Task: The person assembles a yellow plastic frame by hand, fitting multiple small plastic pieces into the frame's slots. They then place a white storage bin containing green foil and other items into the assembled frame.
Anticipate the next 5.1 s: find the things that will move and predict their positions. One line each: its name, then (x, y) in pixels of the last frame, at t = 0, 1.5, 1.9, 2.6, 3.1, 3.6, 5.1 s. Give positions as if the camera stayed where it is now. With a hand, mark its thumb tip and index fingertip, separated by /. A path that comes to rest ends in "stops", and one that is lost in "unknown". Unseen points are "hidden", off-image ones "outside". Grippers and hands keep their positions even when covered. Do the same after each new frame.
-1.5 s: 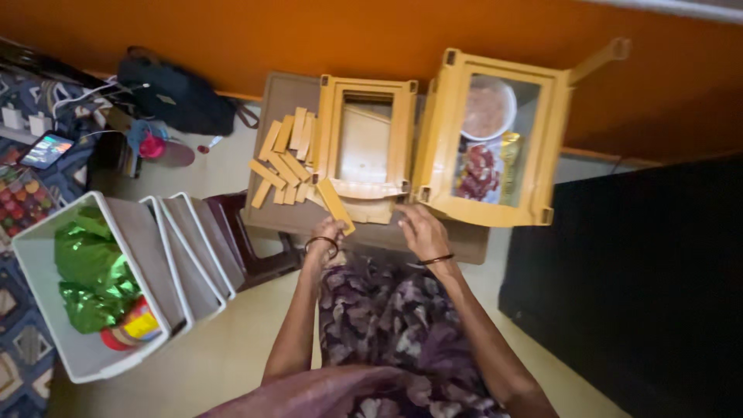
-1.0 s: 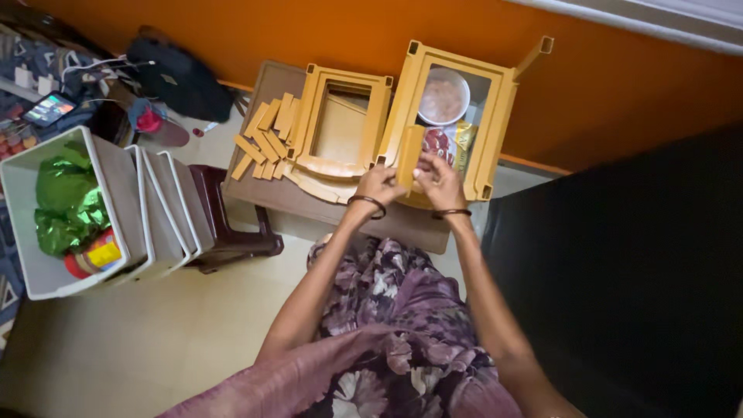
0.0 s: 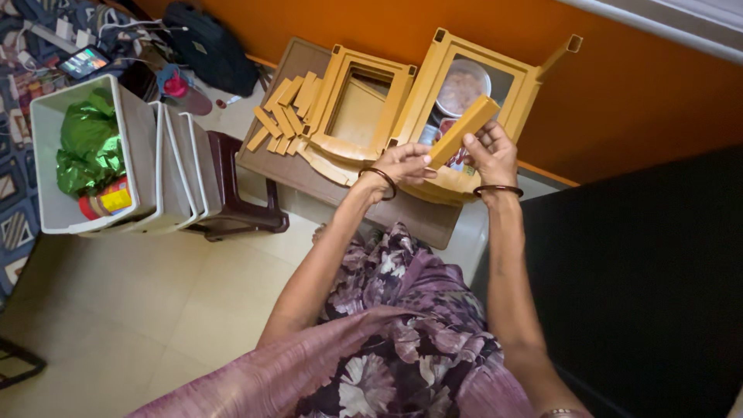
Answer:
yellow plastic post: (462, 132) (471, 31) (457, 20) (450, 19) (446, 28) (441, 29) (435, 34)
left hand: (427, 160)/(432, 153) (421, 182)/(414, 125) stops
right hand: (467, 136)/(472, 120) (461, 44)/(479, 21) (451, 32)/(465, 5) (456, 30)/outside outside outside (444, 11)/outside

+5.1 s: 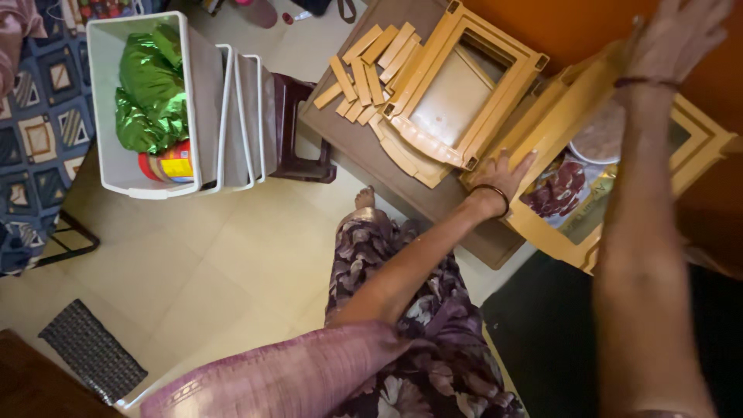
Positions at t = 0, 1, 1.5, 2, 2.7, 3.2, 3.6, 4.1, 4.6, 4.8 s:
yellow plastic post: (342, 78) (342, 78) (342, 78) (342, 78) (331, 110) (384, 145) (462, 190) (523, 267) (570, 287) (567, 281)
left hand: (511, 218)/(533, 150) (371, 173)/(367, 155) (339, 145)/(336, 133) (334, 119)/(331, 109) (338, 134)/(340, 130) (381, 172)/(379, 157) (451, 213)/(457, 187) (514, 267)/(523, 247) (463, 226)/(470, 208) (463, 218)/(470, 204)
right hand: (659, 22)/outside (387, 158)/(379, 146) (344, 130)/(341, 124) (332, 110)/(332, 96) (333, 133)/(332, 121) (376, 186)/(380, 168) (455, 228)/(465, 208) (534, 278)/(546, 262) (549, 288)/(561, 283) (545, 285)/(559, 279)

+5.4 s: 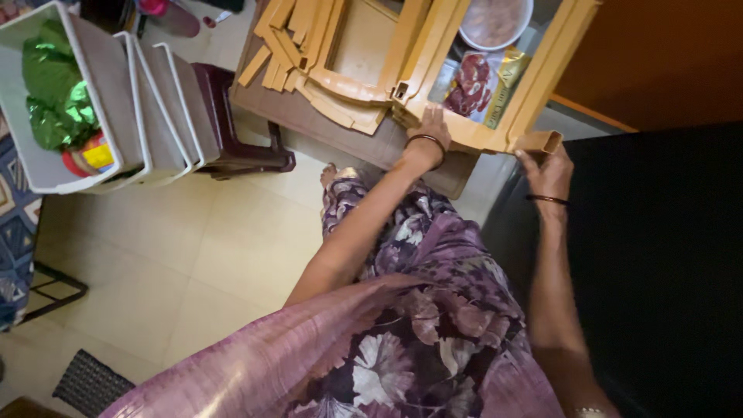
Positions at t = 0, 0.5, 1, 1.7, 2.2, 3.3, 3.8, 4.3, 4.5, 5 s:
yellow plastic post: (536, 143) (526, 144) (519, 144) (511, 147) (514, 151) (528, 126) stops
left hand: (439, 139)/(440, 122) (443, 138)/(446, 128) (443, 144)/(445, 131) (445, 147)/(447, 131) (435, 123)/(444, 114) (439, 75)/(413, 47) (437, 78)/(410, 51) (433, 71)/(405, 47) (437, 76)/(408, 53) (370, 105)/(368, 95)
right hand: (520, 153)/(532, 140) (558, 109)/(548, 97) (545, 112)/(530, 98) (524, 115)/(522, 107) (523, 120)/(522, 112) (587, 48)/(591, 41) (593, 34)/outside outside (425, 6)/outside (347, 81)/(341, 60)

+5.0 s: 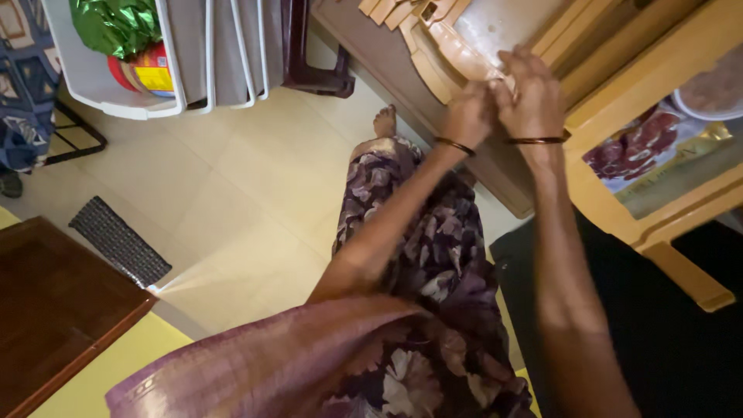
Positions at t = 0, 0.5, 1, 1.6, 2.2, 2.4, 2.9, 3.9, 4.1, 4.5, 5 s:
yellow plastic post: outside outside outside outside (380, 35) (408, 56) (524, 122) (630, 123) (631, 126) (619, 126) (628, 131)
left hand: (490, 102)/(493, 88) (416, 79)/(419, 66) (382, 52)/(380, 38) (362, 20)/(364, 5) (382, 77)/(375, 61) (412, 96)/(406, 77) (490, 142)/(495, 106) (508, 106)/(526, 88) (504, 105)/(519, 87) (498, 101)/(516, 84) (590, 123)/(630, 74)
right hand: (495, 82)/(503, 52) (441, 73)/(439, 59) (414, 55)/(410, 44) (413, 67)/(413, 57) (421, 82)/(422, 71) (426, 95)/(430, 80) (499, 128)/(522, 103) (591, 104)/(649, 86) (592, 103)/(647, 84) (573, 107)/(624, 90) (577, 113)/(616, 90)

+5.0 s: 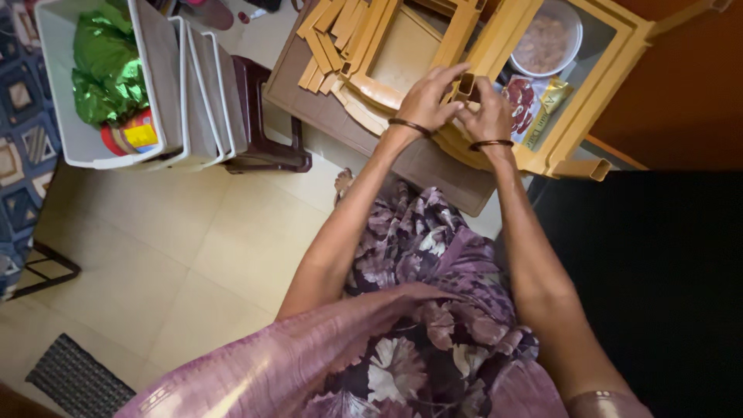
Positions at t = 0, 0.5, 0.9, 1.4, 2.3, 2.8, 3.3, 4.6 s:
left hand: (460, 107)/(464, 66) (469, 100)/(464, 80) (479, 84)/(468, 71) (478, 86)/(467, 71) (469, 94)/(476, 73) (467, 101)/(477, 74) (467, 96)/(467, 76) (446, 92)/(472, 74)
right hand: (454, 107)/(468, 83) (464, 107)/(468, 88) (465, 108)/(465, 98) (454, 114)/(460, 103) (451, 110)/(458, 96) (449, 111)/(461, 96) (464, 108)/(458, 100) (443, 117)/(453, 96)

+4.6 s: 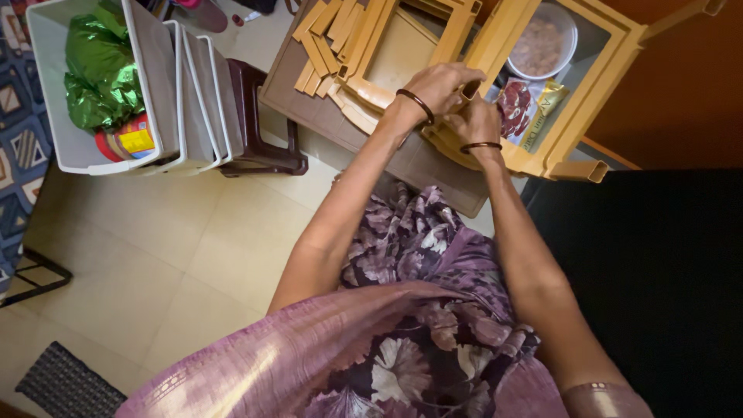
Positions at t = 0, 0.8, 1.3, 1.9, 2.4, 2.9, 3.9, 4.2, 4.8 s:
yellow plastic post: (469, 91) (470, 95) (470, 94) (468, 90) (467, 95) (453, 91) (464, 93) (462, 90) (466, 101)
left hand: (453, 92)/(480, 75) (456, 95)/(482, 78) (449, 96)/(484, 75) (470, 98)/(467, 78) (460, 107)/(474, 83) (451, 102)/(466, 76) (462, 107)/(463, 85) (462, 104)/(464, 80) (470, 115)/(466, 95)
right hand: (448, 117)/(458, 97) (469, 116)/(471, 96) (458, 115)/(463, 100) (454, 107)/(463, 91) (462, 114)/(467, 93) (473, 140)/(472, 119) (441, 132)/(450, 112) (434, 138)/(456, 114) (454, 168)/(470, 154)

